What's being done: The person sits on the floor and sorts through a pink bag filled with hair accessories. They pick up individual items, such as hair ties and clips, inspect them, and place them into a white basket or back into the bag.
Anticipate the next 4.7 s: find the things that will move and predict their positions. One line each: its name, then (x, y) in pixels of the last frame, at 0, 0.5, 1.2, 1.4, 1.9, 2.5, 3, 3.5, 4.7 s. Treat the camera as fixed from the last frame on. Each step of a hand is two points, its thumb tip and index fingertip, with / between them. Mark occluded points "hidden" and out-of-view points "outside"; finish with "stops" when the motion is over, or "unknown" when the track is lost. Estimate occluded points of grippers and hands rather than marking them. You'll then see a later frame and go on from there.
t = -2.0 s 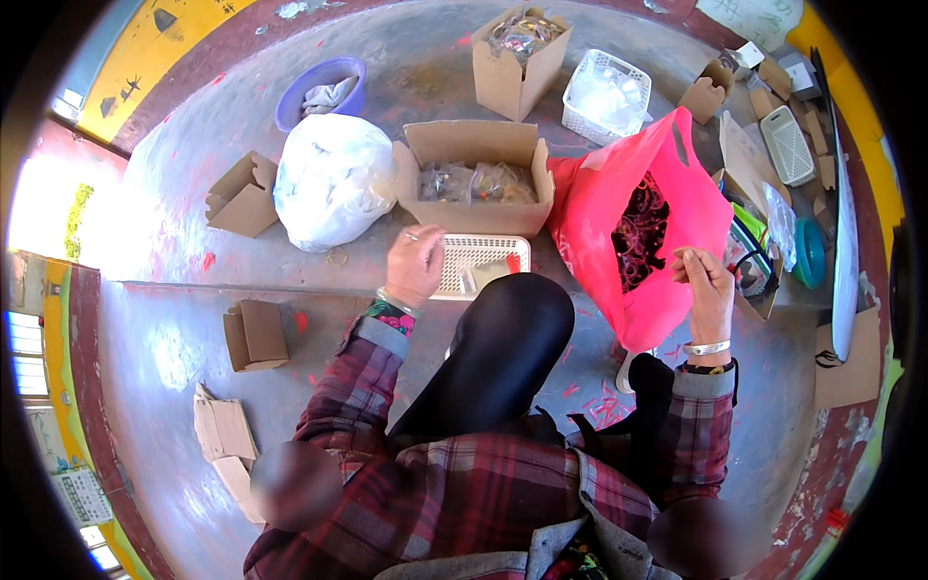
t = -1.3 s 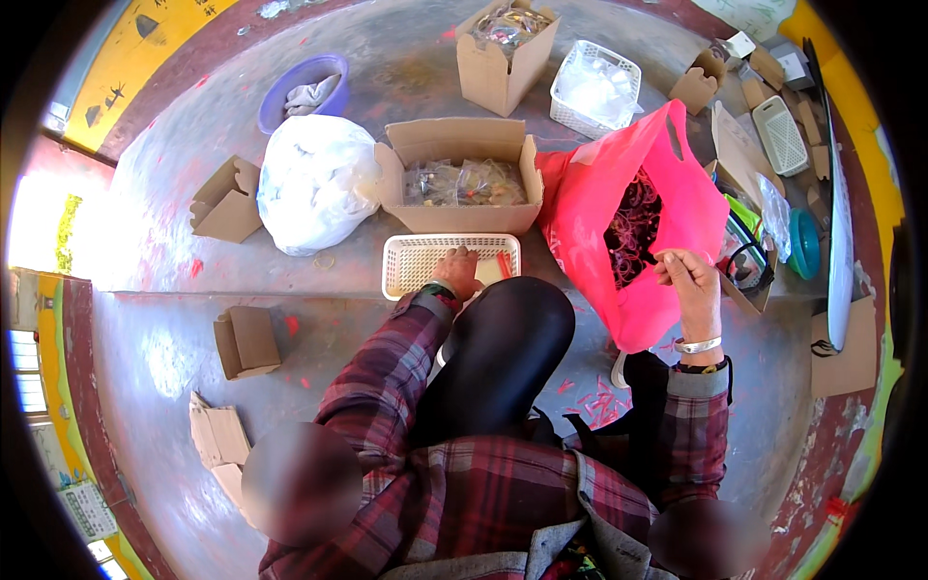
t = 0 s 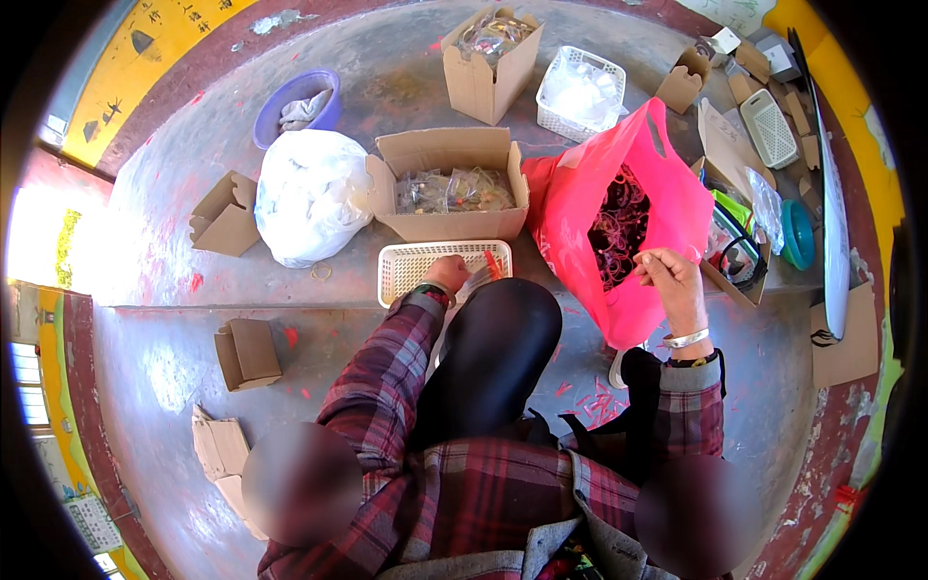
small clear plastic pouch with red strip: (478, 274) (479, 272) (481, 273) (481, 271) (486, 254) (724, 257) (722, 252) (698, 258) (693, 254)
left hand: (469, 276)/(462, 270) (466, 270)/(459, 267) (463, 270)/(461, 272) (465, 267)/(462, 271) (463, 246)/(462, 247) (643, 250)/(643, 248) (647, 248)/(649, 246) (643, 243)/(646, 247) (635, 233)/(637, 237)
right hand: (648, 255)/(637, 260) (646, 257)/(636, 262) (641, 261)/(631, 264) (640, 262)/(630, 264) (629, 264)/(622, 265) (659, 263)/(651, 262) (650, 264)/(647, 265) (642, 270)/(641, 272) (649, 263)/(640, 258)

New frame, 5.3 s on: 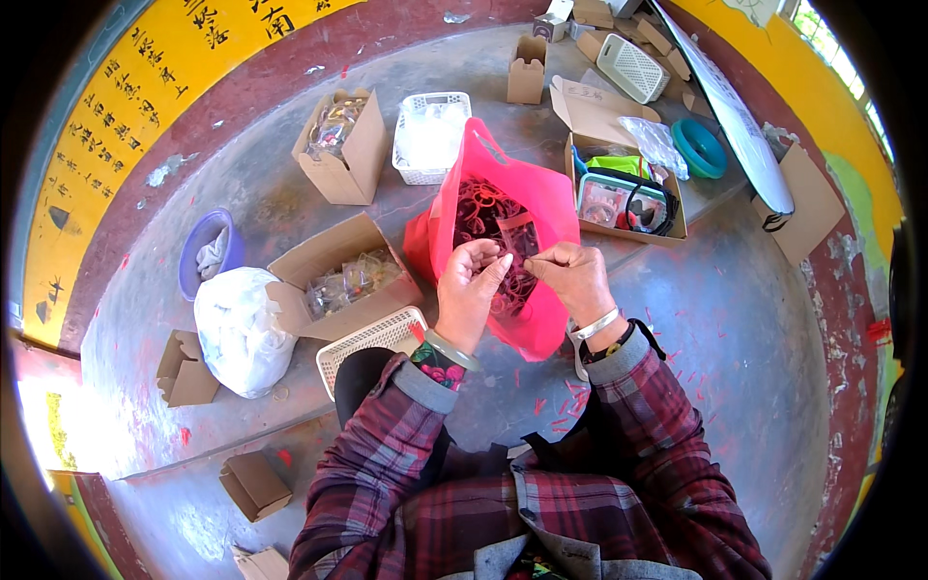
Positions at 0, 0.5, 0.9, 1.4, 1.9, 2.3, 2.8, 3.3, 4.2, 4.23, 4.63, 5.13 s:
small clear plastic pouch with red strip: (516, 257) (502, 251) (501, 257) (505, 265) (507, 264) (508, 267) (518, 278) (518, 288) (520, 290) (520, 290) (519, 294) (520, 299)
dark red cord hair tie: (522, 283) (521, 280) (520, 278) (505, 295) (505, 297) (515, 291) (516, 295) (518, 295) hidden hidden hidden hidden
left hand: (504, 258)/(499, 246) (500, 262)/(511, 264) (490, 252)/(501, 251) (501, 263)/(503, 262) (501, 261)/(503, 261) (503, 265)/(506, 263) (511, 275)/(514, 273) (511, 278)/(512, 270) (519, 291)/(525, 286) (519, 291)/(525, 286) (520, 297)/(525, 290) (522, 307)/(526, 299)
right hand: (530, 265)/(534, 267) (518, 284)/(519, 274) (532, 253)/(534, 250) (515, 277)/(512, 275) (518, 275)/(520, 278) (534, 275)/(530, 267) (543, 268)/(540, 254) (536, 272)/(539, 274) (530, 283)/(532, 278) (530, 282)/(531, 277) (533, 288)/(532, 284) (531, 288)/(531, 286)

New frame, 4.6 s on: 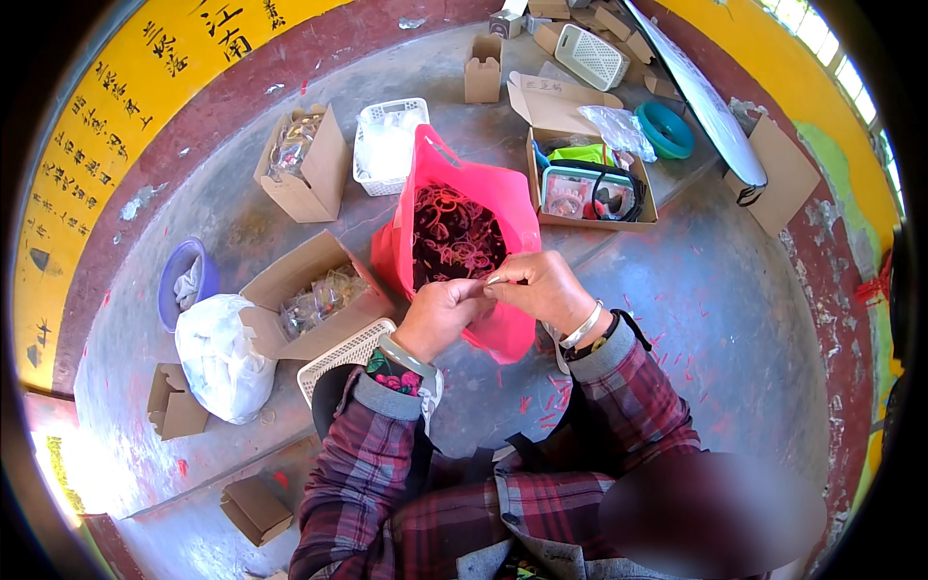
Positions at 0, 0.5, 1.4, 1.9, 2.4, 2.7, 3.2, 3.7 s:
left hand: (486, 300)/(491, 292) (488, 310)/(493, 301) (484, 313)/(490, 300) (489, 326)/(494, 312) (482, 318)/(491, 304) (471, 307)/(475, 295) (473, 297)/(477, 293) (480, 287)/(483, 267)
right hand: (497, 290)/(495, 287) (494, 291)/(495, 288) (489, 300)/(489, 300) (493, 301)/(491, 304) (494, 301)/(490, 299) (500, 290)/(494, 287) (499, 290)/(493, 284) (491, 293)/(476, 272)

